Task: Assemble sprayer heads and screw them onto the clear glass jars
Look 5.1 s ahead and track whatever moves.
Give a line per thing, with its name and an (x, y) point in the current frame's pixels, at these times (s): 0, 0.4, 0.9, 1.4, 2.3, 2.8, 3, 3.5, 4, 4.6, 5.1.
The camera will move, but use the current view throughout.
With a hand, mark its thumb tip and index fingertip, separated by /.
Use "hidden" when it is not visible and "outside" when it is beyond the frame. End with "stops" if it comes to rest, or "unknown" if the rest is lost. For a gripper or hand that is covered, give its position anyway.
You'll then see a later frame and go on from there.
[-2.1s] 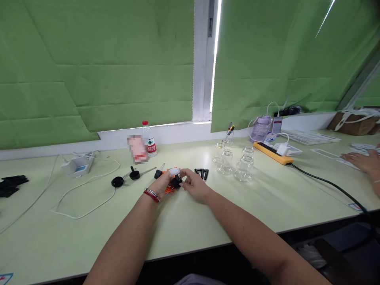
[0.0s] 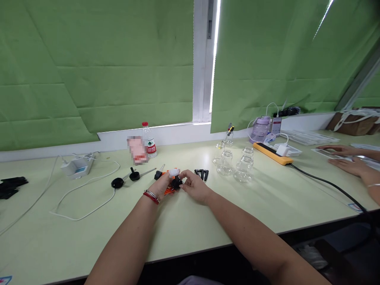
left hand: (179, 170)/(181, 179) (179, 170)/(182, 179) (179, 170)/(182, 179) (180, 170)/(181, 179) (179, 171)/(182, 178) (179, 173)/(181, 177) (179, 172)/(181, 179) (180, 175)/(181, 178) (184, 176)/(183, 182) (181, 174)/(183, 181) (183, 177)/(183, 180)

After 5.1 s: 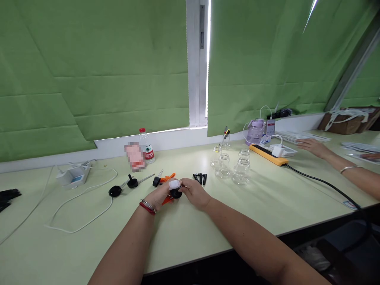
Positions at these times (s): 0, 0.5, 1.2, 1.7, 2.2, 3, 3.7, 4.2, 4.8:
black sprayer head with orange trigger and nozzle: (175, 192) (175, 184) (177, 180) (170, 174) (172, 175) (191, 168) (193, 165) stops
left hand: (182, 182)/(181, 185) (185, 186)/(180, 181) (185, 191)/(175, 164) (177, 183)/(164, 164) unknown
right hand: (180, 187)/(177, 189) (180, 185)/(178, 182) (179, 188)/(180, 193) (184, 187)/(180, 187) (189, 178)/(187, 178) (204, 169)/(199, 166) (206, 171)/(203, 173) (207, 173)/(206, 174) (201, 177)/(200, 176)

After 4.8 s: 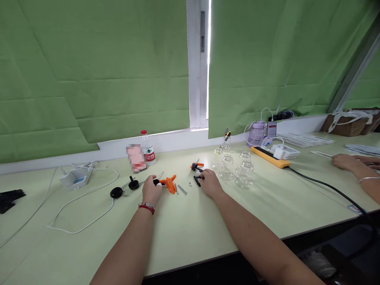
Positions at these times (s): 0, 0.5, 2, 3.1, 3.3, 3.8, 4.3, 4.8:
black sprayer head with dip tube: (157, 182) (157, 183) hidden (159, 181) (158, 180) (162, 179) (170, 182) (172, 182)
orange trigger lever: hidden hidden (167, 189) (164, 207) (164, 210) (173, 197) (195, 172) (198, 176)
right hand: (201, 179)/(200, 178) (194, 182)/(193, 182) (168, 210)/(163, 196) (168, 213)/(162, 200) (168, 216)/(162, 206) (181, 200)/(175, 202) (196, 176)/(193, 172) (196, 176)/(194, 170)

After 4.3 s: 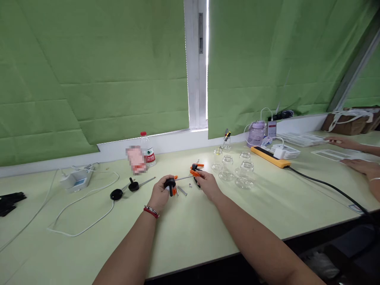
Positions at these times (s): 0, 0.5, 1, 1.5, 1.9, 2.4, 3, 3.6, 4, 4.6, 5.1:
black sprayer head with dip tube: (170, 184) (171, 184) (173, 186) (176, 188) (175, 186) (176, 186) (175, 187) (175, 188) (175, 189) (179, 195) (178, 194)
orange trigger lever: (195, 173) (198, 177) (198, 180) (195, 183) (193, 185) (191, 184) (188, 187) (185, 188) (183, 187) (178, 188) (177, 186)
left hand: (169, 190)/(174, 178) (171, 189)/(175, 178) (174, 189)/(178, 179) (177, 192)/(182, 181) (175, 191)/(178, 178) (180, 191)/(181, 180) (183, 191)/(181, 184) (185, 191)/(183, 186) (185, 191)/(183, 186) (186, 190)/(185, 187) (181, 183)/(184, 184)
right hand: (196, 177)/(193, 173) (197, 177)/(194, 171) (196, 177)/(193, 173) (192, 179)/(191, 177) (190, 182)/(190, 180) (190, 184)/(189, 181) (188, 188)/(187, 184) (186, 189)/(182, 186) (186, 188)/(180, 187) (185, 189)/(179, 188) (183, 191)/(177, 189)

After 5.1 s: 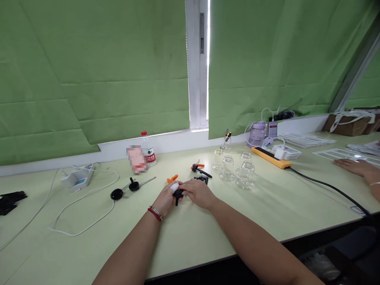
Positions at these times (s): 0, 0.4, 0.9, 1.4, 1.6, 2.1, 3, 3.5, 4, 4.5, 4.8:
black sprayer head with dip tube: (178, 194) (167, 187) (165, 186) (165, 185) (166, 185) (167, 186) (178, 191) (179, 195) (188, 198) stops
orange trigger lever: (177, 186) (177, 184) (175, 182) (175, 182) (175, 182) (176, 182) (182, 186) (180, 188) (197, 199) stops
small metal piston rod: hidden hidden (177, 191) (177, 192) (176, 198) hidden hidden hidden (189, 183) stops
left hand: (181, 183)/(184, 185) (168, 179)/(171, 179) (164, 178)/(167, 179) (164, 178)/(166, 179) (165, 178)/(167, 179) (166, 178)/(169, 179) (176, 181)/(181, 183) (180, 184)/(182, 184) (188, 188)/(191, 190) stops
right hand: (183, 191)/(177, 189) (193, 178)/(190, 182) (184, 197)/(180, 196) (185, 203)/(181, 204) (184, 207)/(179, 210) (183, 211)/(178, 215) (179, 209)/(176, 210) (184, 190)/(177, 188) (190, 179)/(188, 175) stops

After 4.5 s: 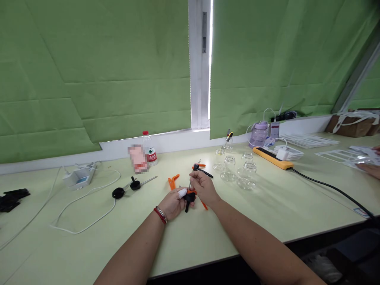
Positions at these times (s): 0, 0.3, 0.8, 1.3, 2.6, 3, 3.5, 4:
black sprayer head with dip tube: (189, 198) (189, 198) (189, 198) (189, 199) (184, 197) (184, 195) (176, 186) (175, 186)
orange trigger lever: (199, 199) (199, 199) (199, 199) (199, 200) hidden hidden (178, 176) (176, 176)
left hand: (189, 188)/(193, 190) (189, 186)/(193, 191) (191, 188)/(195, 190) (191, 188)/(194, 192) (184, 185)/(190, 185) (189, 194)/(190, 191) (179, 180)/(180, 181) (177, 179)/(178, 180)
right hand: (191, 178)/(190, 177) (191, 179)/(190, 177) (191, 180)/(190, 179) (189, 182)/(187, 179) (187, 195)/(177, 193) (185, 194)/(178, 188) (209, 177)/(210, 178) (211, 181)/(212, 178)

